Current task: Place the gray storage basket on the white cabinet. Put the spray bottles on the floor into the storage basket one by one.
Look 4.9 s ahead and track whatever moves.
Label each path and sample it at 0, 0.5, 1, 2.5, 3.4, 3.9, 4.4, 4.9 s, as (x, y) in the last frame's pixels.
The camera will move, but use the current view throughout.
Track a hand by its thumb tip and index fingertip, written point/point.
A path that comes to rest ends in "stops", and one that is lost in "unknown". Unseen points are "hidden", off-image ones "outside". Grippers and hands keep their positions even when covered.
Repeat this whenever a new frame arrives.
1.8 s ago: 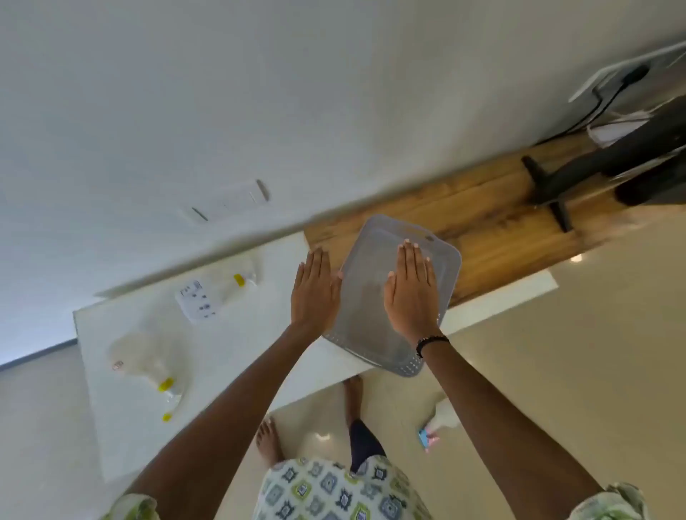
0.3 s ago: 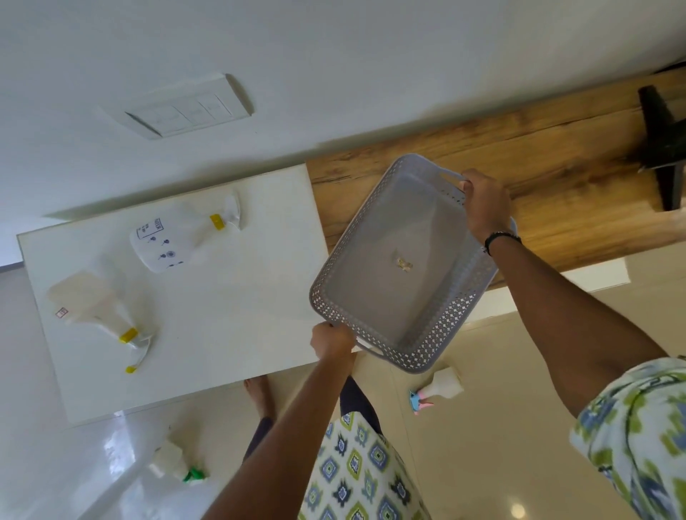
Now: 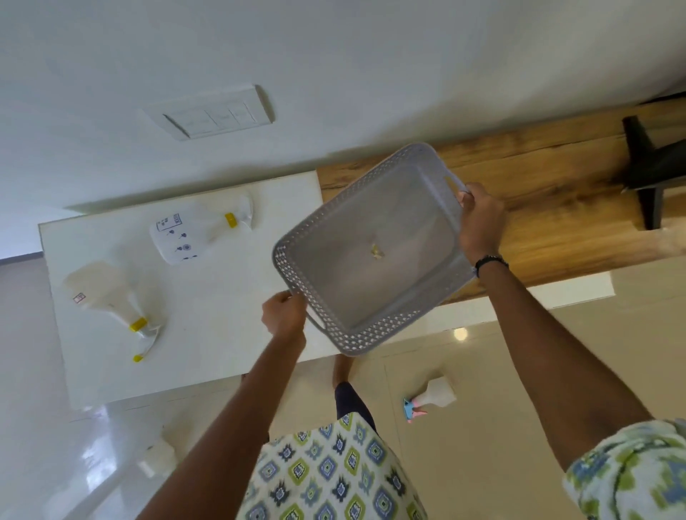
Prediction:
gray storage basket: (377, 249) (242, 320) (222, 323) (208, 280) stops
blue-printed spray bottle with yellow collar: (195, 232) (195, 232) (195, 232) (195, 232) (159, 188) (181, 247) (261, 303) (277, 293)
left hand: (301, 294)/(304, 295) (152, 333)/(164, 333) (135, 338)/(146, 341) (128, 232)/(113, 205) (169, 215)/(131, 165) (179, 252)/(165, 215) (239, 282)/(241, 274) (276, 296)/(255, 264)
right hand: (468, 191)/(464, 195) (350, 282)/(350, 282) (318, 290)/(317, 291) (226, 208)/(233, 185) (192, 195)/(186, 175) (196, 251)/(192, 226) (234, 285)/(232, 270) (275, 268)/(265, 259)

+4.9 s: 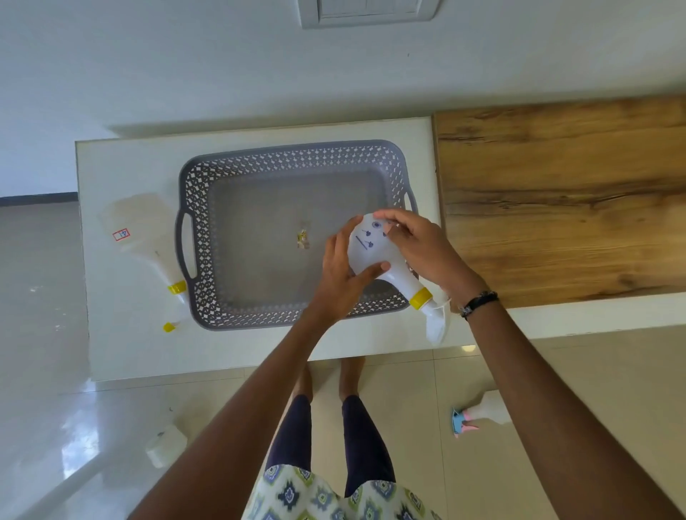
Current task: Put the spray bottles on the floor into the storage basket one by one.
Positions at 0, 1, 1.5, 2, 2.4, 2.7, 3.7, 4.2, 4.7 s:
blue-printed spray bottle with yellow collar: (386, 259) (367, 180) (377, 177) stops
spray bottle with yellow nozzle and red sticker: (147, 236) (147, 236) (147, 236) (147, 236) (156, 234) (110, 246) (284, 221) (316, 193) (319, 190)
left hand: (387, 262)/(358, 219) (342, 179)/(343, 180) (298, 210)/(301, 203) (150, 298)/(140, 290) (174, 270)/(165, 267) (115, 283)/(122, 290) (268, 258)/(248, 189) (324, 219)/(298, 177) (323, 215)/(302, 173)
right hand: (391, 225)/(375, 214) (387, 187)/(387, 153) (402, 229)/(402, 205) (177, 290)/(166, 277) (164, 272)/(155, 258) (154, 258)/(103, 231) (259, 238)/(254, 206) (292, 201)/(290, 165) (305, 202)/(313, 169)

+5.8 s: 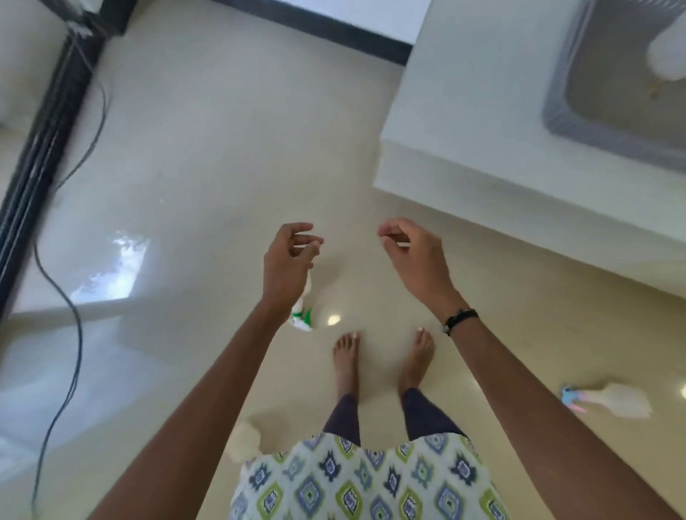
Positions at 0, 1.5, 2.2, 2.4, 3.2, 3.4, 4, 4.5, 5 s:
spray bottle with green trigger: (303, 295) (305, 258) (452, 66) (573, 20) (642, 12) (637, 10) (628, 8) stops
left hand: (314, 248)/(313, 230) (306, 282)/(295, 273) (473, 14)/(445, 35) outside (643, 12)/outside (626, 9)/outside (626, 37)/(643, 9) (656, 216)/(678, 203) (669, 409)/(680, 407)
right hand: (387, 238)/(379, 234) (313, 275)/(318, 230) (435, 104)/(473, 17) (538, 37)/outside outside (639, 6)/outside (668, 59)/outside outside outside

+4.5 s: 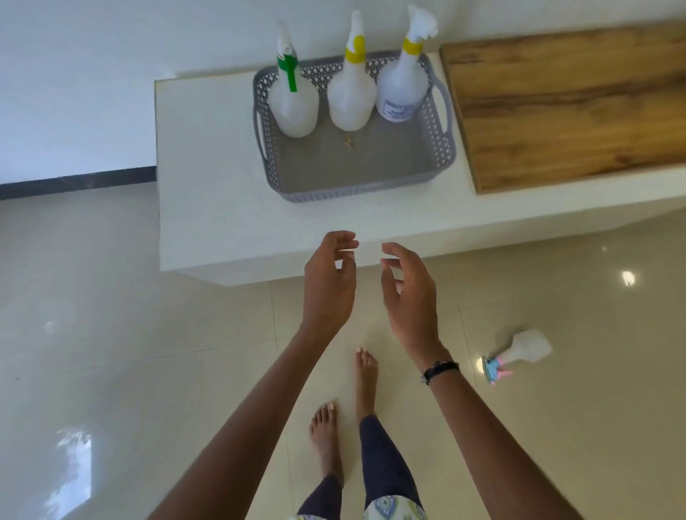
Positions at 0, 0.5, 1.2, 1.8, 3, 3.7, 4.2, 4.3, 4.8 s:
spray bottle with blue head and pink trigger: (525, 347) (525, 347) (526, 346) (515, 344) (454, 150) (413, 129) (413, 135) stops
left hand: (345, 253)/(352, 237) (491, 367)/(499, 359) (514, 366)/(512, 359) (514, 356)/(504, 345) (461, 145)/(458, 130) (418, 117)/(414, 96) (421, 123)/(414, 101) (421, 123)/(412, 100) (409, 161)/(399, 150)
right hand: (387, 264)/(387, 244) (546, 366)/(539, 347) (542, 377)/(532, 348) (535, 358)/(526, 331) (442, 167)/(478, 121) (417, 121)/(430, 106) (414, 128)/(432, 106) (416, 130)/(433, 109) (455, 159)/(469, 134)

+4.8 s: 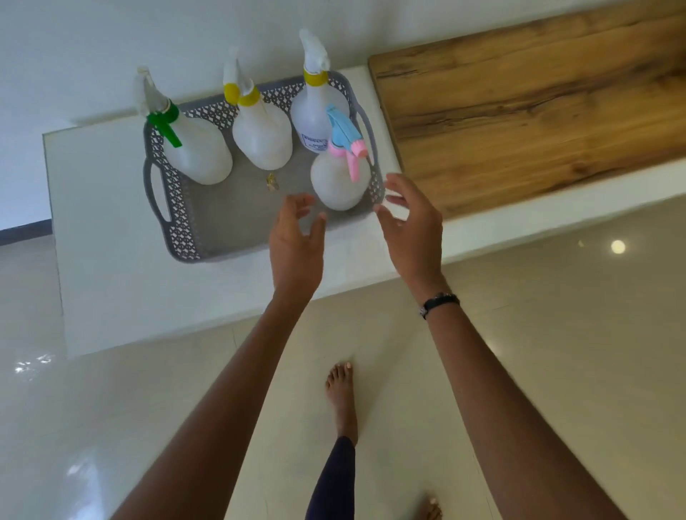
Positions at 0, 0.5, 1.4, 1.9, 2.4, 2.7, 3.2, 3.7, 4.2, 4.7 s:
spray bottle with yellow trigger and blue nozzle: outside outside outside outside outside outside outside (354, 462) (264, 214) (274, 185)
left hand: (323, 216)/(311, 203) (473, 451)/(471, 439) outside outside outside outside outside (373, 470)/(357, 430) (278, 199)/(260, 172) (285, 180)/(268, 164)
right hand: (378, 207)/(390, 176) (518, 457)/(513, 436) outside outside outside outside outside (321, 499)/(338, 408) (247, 217)/(258, 171) (273, 193)/(282, 158)

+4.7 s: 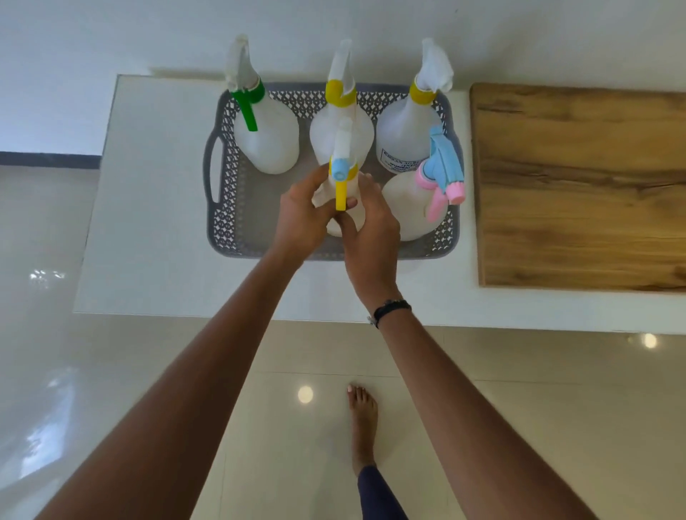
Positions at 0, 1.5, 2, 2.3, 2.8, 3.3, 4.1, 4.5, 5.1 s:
spray bottle with pink head and blue trigger: outside outside outside outside outside outside outside (70, 517) (187, 248)
left hand: (355, 200)/(341, 176) outside outside outside outside outside outside outside (142, 271)/(175, 208)
right hand: (337, 209)/(358, 175) outside outside outside outside outside outside (106, 489)/(91, 443) (180, 233)/(218, 186)

